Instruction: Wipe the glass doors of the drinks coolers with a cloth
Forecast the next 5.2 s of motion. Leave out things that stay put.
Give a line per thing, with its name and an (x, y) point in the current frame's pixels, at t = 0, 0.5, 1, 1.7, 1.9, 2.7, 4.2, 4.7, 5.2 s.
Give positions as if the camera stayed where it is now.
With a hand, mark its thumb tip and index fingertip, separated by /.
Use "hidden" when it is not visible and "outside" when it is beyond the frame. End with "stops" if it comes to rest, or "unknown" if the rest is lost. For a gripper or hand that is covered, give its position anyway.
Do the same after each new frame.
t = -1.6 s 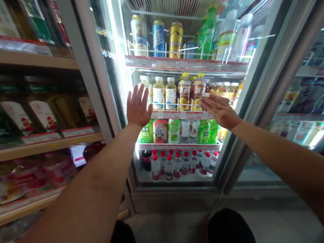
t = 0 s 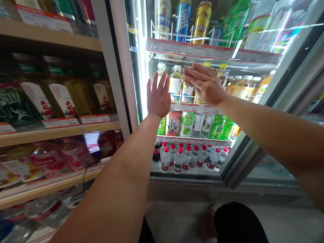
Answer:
small beige cloth: (188, 78) (180, 43) (203, 49) (234, 58) (263, 41) (273, 63) (187, 70) (180, 15) (194, 42)
right hand: (192, 72)/(183, 65) (185, 46)/(173, 35) unknown

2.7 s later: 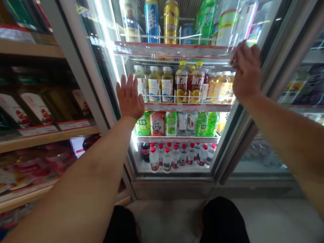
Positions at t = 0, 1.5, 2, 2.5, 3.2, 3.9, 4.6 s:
small beige cloth: (236, 59) (154, 71) (135, 17) (155, 44) (177, 71) (195, 86) (149, 81)
right hand: (233, 73)/(225, 58) (157, 69)/(146, 61) (136, 39)/(120, 31) unknown

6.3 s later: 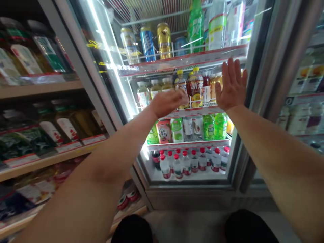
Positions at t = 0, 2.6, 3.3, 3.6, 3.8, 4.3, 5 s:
small beige cloth: (181, 97) (128, 99) (136, 71) (166, 88) (162, 82) (185, 96) (187, 94)
left hand: (181, 101)/(186, 102) (144, 108)/(147, 97) (146, 83)/(148, 73) (162, 93)/(169, 87) (162, 89)/(169, 80) (179, 93)/(188, 88) (185, 97)/(192, 94)

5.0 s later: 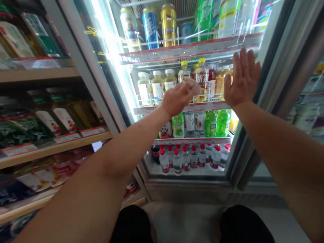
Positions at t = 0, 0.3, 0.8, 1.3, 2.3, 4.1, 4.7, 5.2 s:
small beige cloth: (192, 87) (176, 71) (169, 68) (190, 101) (164, 108) (144, 64) (181, 89) (182, 60)
left hand: (189, 89)/(197, 87) (176, 82)/(185, 77) (172, 81)/(181, 74) (184, 96)/(193, 97) (157, 105)/(169, 106) (148, 75)/(157, 65) (176, 91)/(186, 90) (181, 72)/(191, 63)
right hand: (226, 77)/(233, 52) (224, 70)/(235, 50) (217, 58)/(225, 31) (221, 58)/(226, 31) (219, 65)/(224, 34) (219, 62)/(225, 34) (220, 61)/(224, 32) (221, 58)/(223, 31)

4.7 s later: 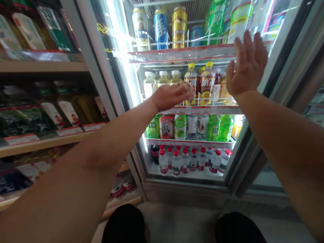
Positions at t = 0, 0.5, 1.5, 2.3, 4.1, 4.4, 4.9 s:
small beige cloth: (187, 91) (191, 63) (199, 89) (179, 97) (151, 119) (155, 103) (177, 108)
left hand: (182, 93)/(192, 92) (189, 74)/(199, 67) (193, 88)/(205, 88) (173, 99)/(184, 99) (149, 120)/(155, 119) (152, 107)/(161, 101) (172, 108)/(182, 106)

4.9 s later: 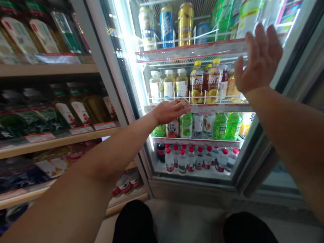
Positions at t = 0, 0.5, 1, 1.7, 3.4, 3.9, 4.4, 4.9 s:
small beige cloth: (184, 106) (197, 89) (201, 72) (211, 78) (222, 54) (200, 69) (181, 69) (175, 60)
left hand: (179, 106)/(189, 104) (190, 91)/(202, 87) (194, 81)/(205, 75) (205, 84)/(213, 69) (156, 88)/(156, 68) (157, 89)/(154, 68) (155, 84)/(145, 67) (151, 85)/(143, 66)
right hand: (236, 62)/(247, 32) (237, 60)/(247, 32) (238, 59)/(248, 32) (207, 89)/(203, 61) (207, 67)/(202, 58) (187, 79)/(180, 72) (170, 81)/(162, 76) (165, 80)/(156, 76)

